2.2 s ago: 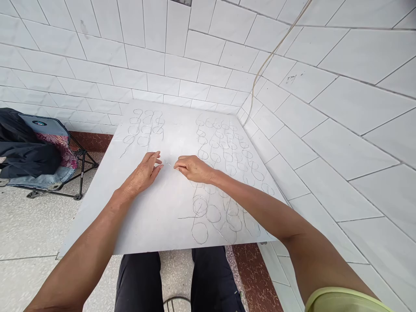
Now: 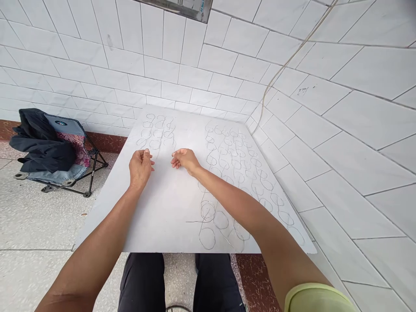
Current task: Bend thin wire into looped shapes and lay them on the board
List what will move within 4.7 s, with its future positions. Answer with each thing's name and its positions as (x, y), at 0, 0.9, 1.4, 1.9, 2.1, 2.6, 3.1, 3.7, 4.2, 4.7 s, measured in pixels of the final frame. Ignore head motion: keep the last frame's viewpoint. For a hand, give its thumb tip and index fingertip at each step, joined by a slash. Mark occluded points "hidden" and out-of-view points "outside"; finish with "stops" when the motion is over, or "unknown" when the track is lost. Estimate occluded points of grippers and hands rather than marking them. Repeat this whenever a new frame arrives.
thin looped wire: (171, 153) (170, 143) stops
thin looped wire: (242, 231) (242, 231) (242, 231) (242, 231) (242, 231) (243, 228) (246, 221) (208, 195) (188, 177) (180, 163)
left hand: (149, 149)/(150, 154) (149, 150)/(149, 155) (154, 151)/(153, 154) (160, 152)/(154, 155) (163, 154)/(157, 157) (161, 157)/(159, 158) (164, 158)/(163, 158) (182, 172)/(183, 162) (181, 176)/(187, 171) (173, 163)/(175, 167)
right hand: (171, 155)/(174, 156) (179, 155)/(183, 159) unknown

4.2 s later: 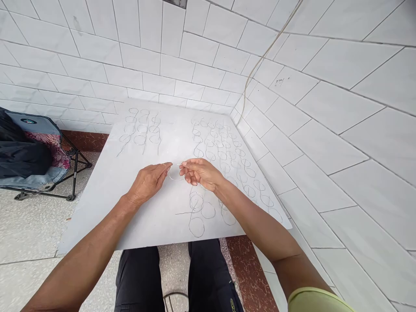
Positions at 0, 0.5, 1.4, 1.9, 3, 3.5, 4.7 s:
thin looped wire: (175, 172) (166, 159) (175, 155) (177, 158) (165, 165) (165, 167) (158, 170)
left hand: (167, 171)/(174, 166) (159, 158)/(161, 162) (167, 165)/(171, 161) (165, 162)/(167, 164) (159, 156)/(163, 158) (160, 159)/(161, 160) (152, 155)/(156, 159)
right hand: (181, 163)/(183, 169) (173, 162)/(173, 165) (178, 148)/(182, 158) (179, 146)/(178, 155) (166, 163)/(169, 169) (166, 168)/(166, 164) (161, 174)/(159, 177)

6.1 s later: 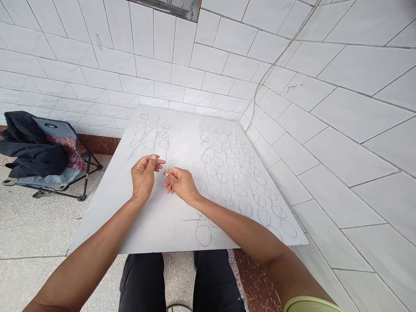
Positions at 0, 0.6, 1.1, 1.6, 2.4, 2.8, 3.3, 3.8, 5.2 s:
thin looped wire: (163, 169) (163, 166) (166, 171) (167, 173) (134, 153) stops
thin looped wire: hidden hidden hidden hidden (200, 186) (200, 186) (200, 186) (200, 186) (188, 176)
left hand: (155, 156)/(160, 159) (147, 154)/(154, 157) (161, 158)/(164, 159) (162, 159)/(165, 163) (132, 149)/(129, 148) (134, 148)/(130, 145) (116, 155)/(117, 158) (184, 187)/(182, 186) (191, 167)/(184, 172)
right hand: (167, 174)/(164, 179) (168, 171)/(167, 174) (171, 172)/(168, 176) (170, 185)/(167, 184) (201, 254)/(203, 271) (198, 264)/(203, 281) (204, 286)/(207, 307) outside (199, 173)/(194, 179)

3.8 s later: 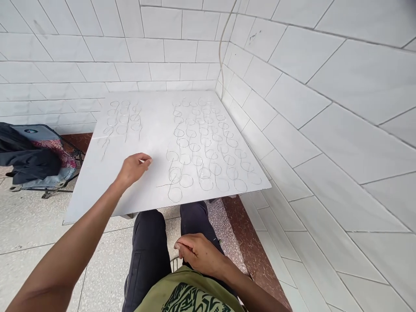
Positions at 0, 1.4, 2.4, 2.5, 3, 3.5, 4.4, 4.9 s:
thin looped wire: (172, 158) (160, 153) (164, 142) (164, 143) (157, 144) (151, 149) (150, 152) (151, 152)
left hand: (151, 161)/(151, 161) (153, 143)/(149, 148) (160, 153)/(166, 152) (162, 153)/(165, 152) (152, 141)/(154, 143) (139, 138)/(142, 141) stops
right hand: (179, 246)/(183, 258) (160, 146)/(159, 152) (158, 130)/(160, 134) (158, 131)/(159, 135) (151, 139)/(155, 142) (149, 145)/(148, 146) (150, 151)/(150, 154) (152, 153)/(150, 156)

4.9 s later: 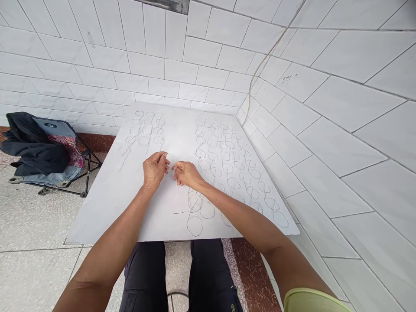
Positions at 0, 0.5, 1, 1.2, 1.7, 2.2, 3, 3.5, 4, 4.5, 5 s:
thin looped wire: (171, 168) (165, 165) (169, 164) (171, 167) (173, 165) (173, 167) (171, 165) (170, 167) (177, 164) (179, 162) (177, 166)
left hand: (166, 155)/(170, 158) (155, 150)/(158, 154) (165, 156)/(167, 154) (166, 156)/(169, 157) (169, 160)/(172, 161) (169, 157)/(171, 159) (165, 155)/(167, 158) (162, 149)/(167, 155) (172, 152)/(173, 155) (173, 152)/(174, 160) (171, 161)/(171, 165)
right hand: (174, 171)/(173, 173) (174, 166)/(171, 168) (173, 164)/(171, 167) (175, 162)/(173, 165) (179, 161)/(170, 158) (175, 162)/(172, 157) (172, 164)/(174, 166) (174, 168)/(173, 172) (182, 171)/(182, 175) (185, 168)/(185, 174) (181, 165)/(184, 173)

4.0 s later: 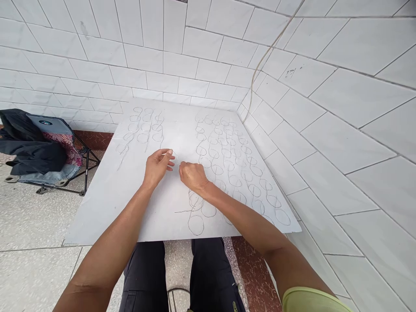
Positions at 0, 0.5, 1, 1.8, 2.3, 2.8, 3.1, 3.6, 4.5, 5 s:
thin looped wire: (177, 162) (179, 160) (177, 165) (174, 155) (142, 150) stops
thin looped wire: hidden hidden hidden hidden hidden hidden hidden (208, 163) (206, 162) (213, 149)
left hand: (172, 150)/(173, 153) (173, 150)/(174, 158) (171, 159)/(170, 163) (182, 168)/(184, 167) (204, 196)/(199, 200) (202, 193)/(198, 196) (186, 168)/(185, 175) (180, 161)/(177, 168) (183, 162)/(182, 166) (183, 160)/(182, 160)
right hand: (182, 169)/(183, 174) (185, 166)/(186, 172) (181, 163)/(184, 171) (172, 152)/(176, 155) (143, 146)/(145, 145) (150, 142)/(153, 142) (184, 142)/(188, 146) (213, 166)/(213, 169) (218, 164)/(213, 169) (220, 147)/(216, 148)

